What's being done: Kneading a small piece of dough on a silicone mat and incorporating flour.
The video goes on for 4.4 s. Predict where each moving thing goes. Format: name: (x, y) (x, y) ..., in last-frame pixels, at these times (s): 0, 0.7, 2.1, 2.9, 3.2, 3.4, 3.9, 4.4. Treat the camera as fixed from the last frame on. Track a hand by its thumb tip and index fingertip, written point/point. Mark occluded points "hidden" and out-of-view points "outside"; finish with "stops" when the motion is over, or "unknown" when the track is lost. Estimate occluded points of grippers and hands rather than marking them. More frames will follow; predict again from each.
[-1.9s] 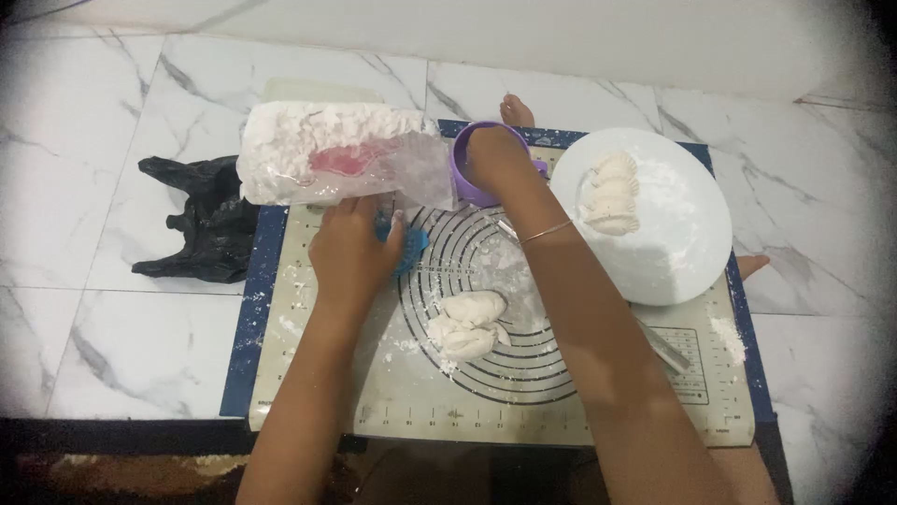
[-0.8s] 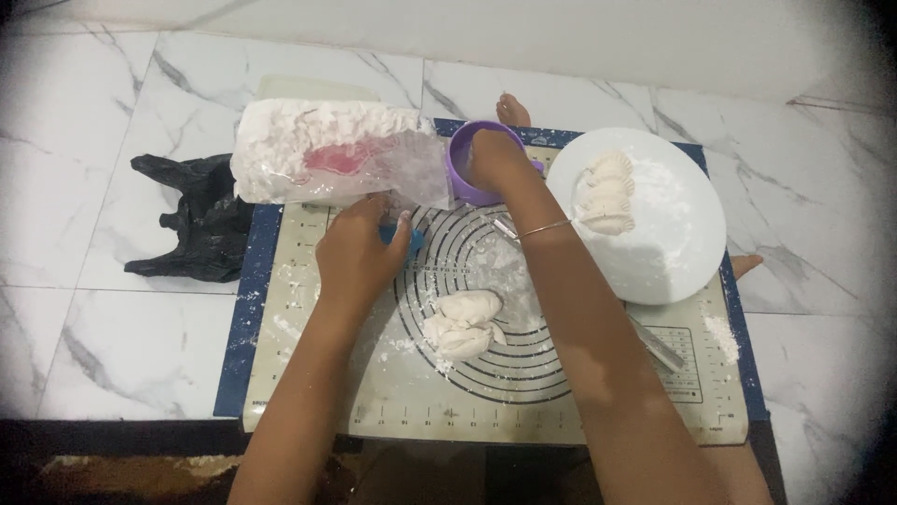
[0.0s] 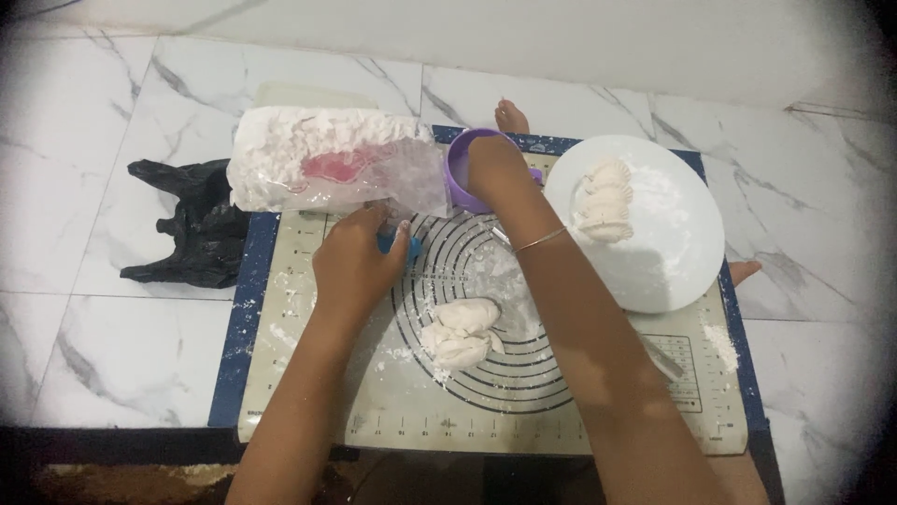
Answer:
right hand: (482, 165)/(480, 159) (470, 143)/(504, 103) (470, 181)/(459, 161) (463, 180)/(456, 172) (469, 189)/(456, 178) (468, 188)/(456, 178) (466, 187)/(460, 182) (465, 183)/(460, 170)

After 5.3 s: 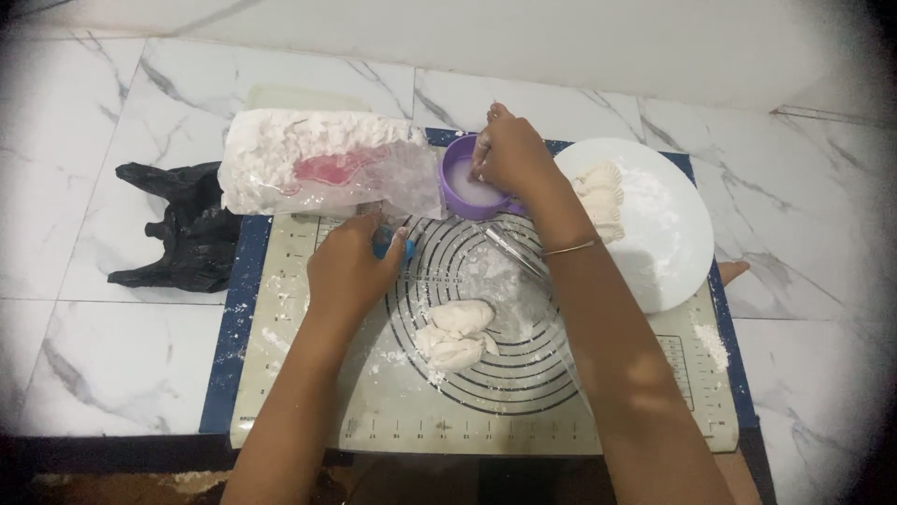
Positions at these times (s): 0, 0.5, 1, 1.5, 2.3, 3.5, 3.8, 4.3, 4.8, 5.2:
right hand: (484, 177)/(473, 164) (463, 180)/(456, 170) (466, 181)/(462, 167) (461, 187)/(459, 176) (462, 176)/(470, 170) (462, 181)/(460, 182) (464, 167)/(463, 166) (452, 186)/(448, 176) (464, 175)/(462, 166) (473, 173)/(470, 164)

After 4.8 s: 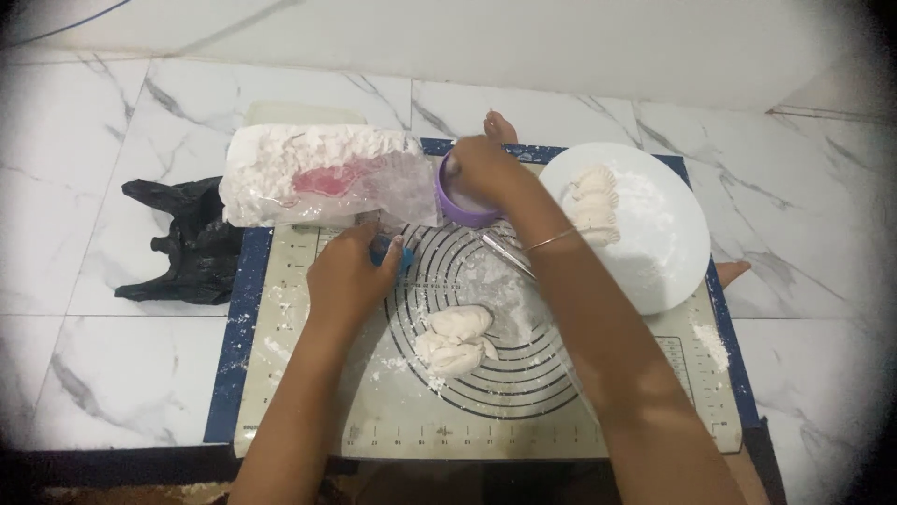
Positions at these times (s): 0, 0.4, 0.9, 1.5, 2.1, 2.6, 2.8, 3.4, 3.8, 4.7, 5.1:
lump of white dough: (455, 341) (455, 341) (455, 341) (455, 341) (437, 328) (433, 325) (434, 326) (433, 326) (435, 330) (455, 344) (444, 358)
right hand: (460, 180)/(459, 172) (469, 178)/(466, 170) (471, 310)/(442, 300) (460, 380)/(466, 344) (412, 334)/(419, 322) (412, 321)/(418, 311) (414, 320)/(419, 312) (414, 316)/(417, 306) (410, 343)/(419, 313) (435, 378)/(438, 301) (422, 359)/(436, 337)

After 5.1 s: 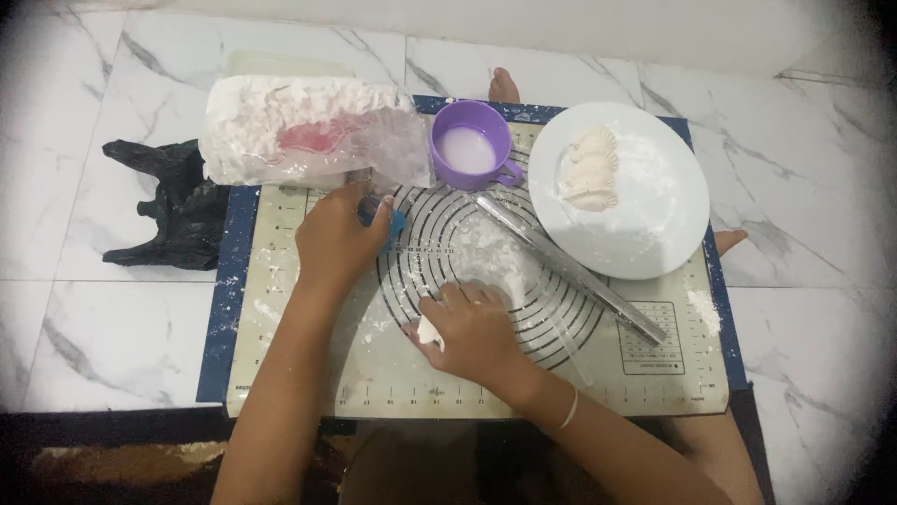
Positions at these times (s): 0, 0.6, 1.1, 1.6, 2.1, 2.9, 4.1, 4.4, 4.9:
lump of white dough: (437, 328) (434, 315) (442, 309) (452, 313) (452, 313) (452, 313) (446, 304) (442, 294) (441, 288)
right hand: (416, 330)/(429, 308) (422, 304)/(430, 299) (418, 327)/(425, 274) (501, 311)/(492, 264) (475, 290)/(467, 264) (459, 291)/(458, 277) (422, 319)/(416, 288) (428, 304)/(426, 274) (405, 290)/(426, 271)

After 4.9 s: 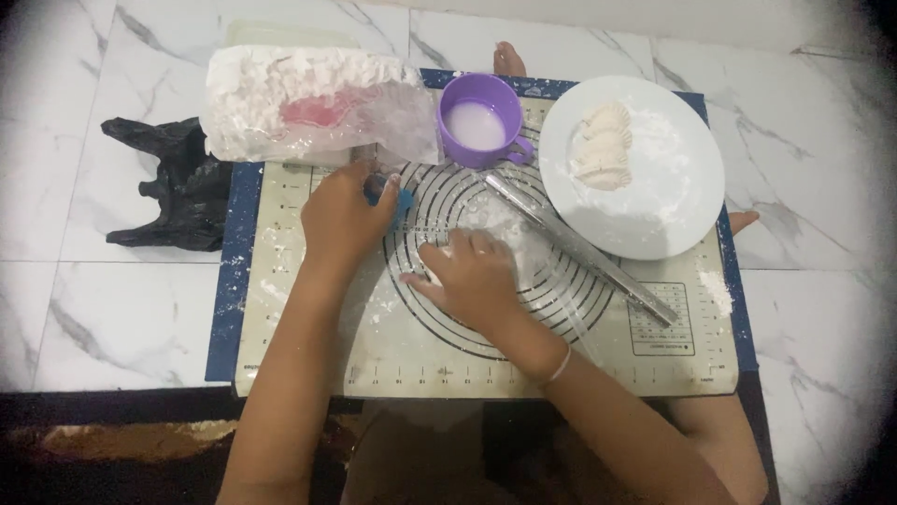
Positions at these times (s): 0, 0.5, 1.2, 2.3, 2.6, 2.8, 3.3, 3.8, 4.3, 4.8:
lump of white dough: (446, 268) (436, 262) (437, 257) (477, 251) (482, 254) (479, 256) (431, 218) (438, 217) (413, 209) (404, 202)
left hand: (391, 182)/(374, 170) (391, 184)/(372, 174) (406, 177)/(395, 170) (503, 251)/(489, 212) (489, 273)/(481, 226) (490, 269)/(477, 230) (457, 214)/(450, 203) (425, 171)/(455, 181) (389, 167)/(438, 162) (375, 150)/(426, 156)
right hand: (409, 271)/(431, 251) (418, 253)/(430, 244) (415, 264)/(422, 233) (505, 229)/(508, 200) (520, 227)/(511, 210) (501, 226)/(477, 199) (489, 269)/(471, 243) (448, 282)/(492, 235) (424, 276)/(437, 214) (430, 266)/(445, 206)

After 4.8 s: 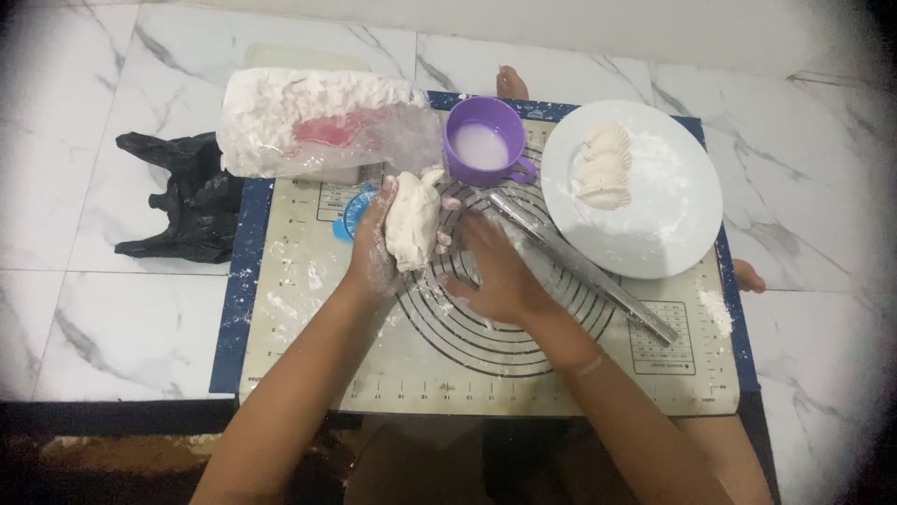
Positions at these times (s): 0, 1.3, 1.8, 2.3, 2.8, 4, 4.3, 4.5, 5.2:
right hand: (436, 284)/(452, 224) (442, 361)/(422, 296) (495, 306)/(467, 276) (483, 320)/(494, 281) (410, 333)/(442, 273) (451, 345)/(442, 312) (472, 342)/(453, 328) (474, 347)/(458, 337) (488, 320)/(475, 313)

